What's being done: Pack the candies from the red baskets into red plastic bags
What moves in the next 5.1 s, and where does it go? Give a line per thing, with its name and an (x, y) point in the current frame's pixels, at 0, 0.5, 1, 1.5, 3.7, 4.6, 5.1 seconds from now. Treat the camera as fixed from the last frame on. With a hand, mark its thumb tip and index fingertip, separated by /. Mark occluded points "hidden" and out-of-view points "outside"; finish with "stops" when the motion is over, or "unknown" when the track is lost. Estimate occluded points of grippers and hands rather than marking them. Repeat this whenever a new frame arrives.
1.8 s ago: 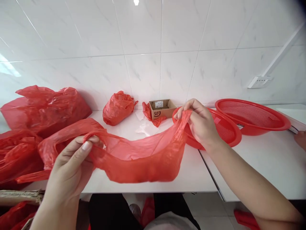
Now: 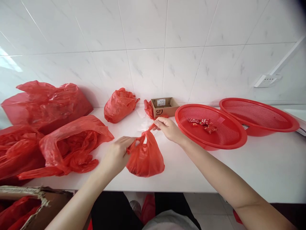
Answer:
small red plastic bag: (145, 158) (148, 154) (151, 164) (150, 154) hidden hidden hidden
small red plastic bag: (82, 162) (82, 162) (82, 162) (82, 162) (82, 162) (131, 160) (157, 146)
left hand: (136, 145)/(142, 145) (139, 134)/(147, 137) (147, 139)/(151, 140) (145, 150)/(144, 147) (72, 160)/(71, 160) (103, 153)/(107, 152) (120, 163)/(118, 160)
right hand: (154, 121)/(153, 128) (151, 119)/(151, 124) (151, 132)/(149, 125) (152, 143)/(147, 137) (159, 158)/(156, 159) (147, 159)/(141, 156) (159, 148)/(161, 149)

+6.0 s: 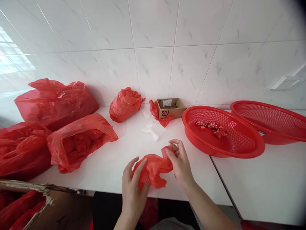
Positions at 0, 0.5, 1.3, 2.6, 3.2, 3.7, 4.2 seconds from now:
small red plastic bag: (153, 169) (149, 176) (163, 176) (173, 199) (162, 180) (163, 181) (164, 180)
red plastic basket: (223, 132) (223, 132) (223, 132) (214, 144) stops
handful of red wrapped candies: (201, 125) (201, 125) (201, 125) (199, 133) (197, 132) (195, 133) hidden
left hand: (143, 175)/(141, 164) (130, 165)/(135, 161) (147, 167)/(151, 159) (145, 179)/(147, 168) (139, 169)/(138, 160) stops
right hand: (167, 148)/(170, 145) (163, 159)/(157, 156) (182, 188)/(166, 171) (204, 137)/(200, 128) (195, 131)/(195, 130) (191, 133)/(193, 134) unknown

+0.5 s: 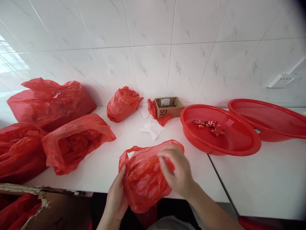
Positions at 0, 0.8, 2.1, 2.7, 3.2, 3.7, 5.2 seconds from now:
small red plastic bag: (147, 176) (162, 175) (171, 198) (160, 179) (162, 180) (163, 179) (158, 174)
red plastic basket: (220, 130) (220, 130) (212, 142) stops
handful of red wrapped candies: (199, 123) (199, 123) (197, 132) (195, 131) (193, 131) hidden (155, 167)
left hand: (127, 165)/(133, 161) (145, 167)/(149, 159) (143, 179)/(146, 168) (137, 168)/(136, 159) (140, 168)/(138, 157) (139, 168)/(137, 158) (130, 185)/(127, 166)
right hand: (161, 159)/(155, 155) (180, 186)/(164, 170) (202, 135)/(198, 127) (193, 130)/(194, 129) (189, 132)/(191, 133) unknown

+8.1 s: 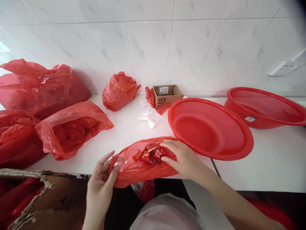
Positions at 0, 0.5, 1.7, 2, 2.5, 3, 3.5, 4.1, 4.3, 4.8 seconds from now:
small red plastic bag: (143, 164) (150, 174) (130, 161) (133, 170) (126, 154) (134, 152) (129, 155) (132, 162) (137, 169) (129, 154)
left hand: (119, 164)/(112, 152) (112, 168)/(111, 173) (73, 118)/(71, 100) (140, 136)/(138, 127) (126, 112)/(127, 125) (118, 123)/(130, 117) (114, 147)/(122, 140) (120, 136)/(130, 138) (138, 142)/(134, 155) (128, 142)/(130, 139)
right hand: (163, 157)/(159, 147) (186, 174)/(183, 176) (180, 92)/(174, 85) (117, 114)/(103, 111) (131, 126)/(128, 124) (129, 123)/(118, 120) (142, 119)/(150, 121) (126, 115)/(136, 112) (114, 130)/(121, 124) (137, 137)/(137, 135)

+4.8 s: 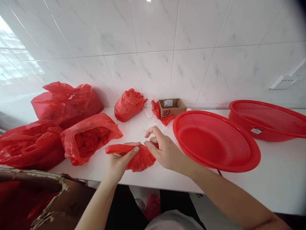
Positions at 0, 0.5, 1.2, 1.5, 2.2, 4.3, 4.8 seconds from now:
small red plastic bag: (140, 158) (141, 167) (140, 168) (137, 169) (138, 173) hidden hidden
left hand: (139, 147)/(140, 145) (135, 148)/(134, 146) (136, 151)/(141, 147) (128, 151)/(132, 146) (128, 151)/(129, 153) unknown
right hand: (147, 143)/(147, 141) (141, 154)/(139, 147) (140, 150)/(141, 151) (143, 156)/(140, 159) (137, 163)/(134, 151) (156, 164)/(155, 168) (157, 165)/(155, 168)

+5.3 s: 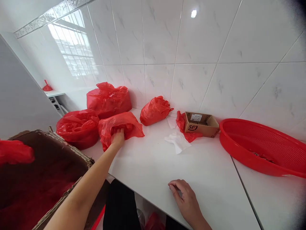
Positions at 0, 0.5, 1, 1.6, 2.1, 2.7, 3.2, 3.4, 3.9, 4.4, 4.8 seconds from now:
small red plastic bag: hidden (122, 144) (121, 151) (128, 164) (166, 144) (189, 154) (192, 149) (188, 149) (189, 160) (188, 154) (188, 163)
large open red bag of bags: (120, 129) (127, 134) (130, 136) (120, 136) (131, 144) (121, 130) stops
left hand: (128, 134)/(125, 131) (127, 136)/(126, 135) (133, 160)/(131, 162) (121, 166)/(117, 169) (153, 168)/(146, 153) (148, 150)/(149, 146) (177, 141)/(177, 137) (168, 139)/(167, 136) (183, 157)/(181, 148) (173, 147)/(175, 146) (174, 153)/(176, 155)
right hand: (172, 185)/(169, 188) (168, 182)/(165, 182) (133, 146)/(130, 139) (133, 166)/(133, 155) (169, 145)/(168, 148) (203, 147)/(202, 150) (214, 145)/(216, 149) (235, 144)/(237, 148) (195, 154)/(193, 149) (199, 163)/(199, 148) (185, 159)/(185, 157)

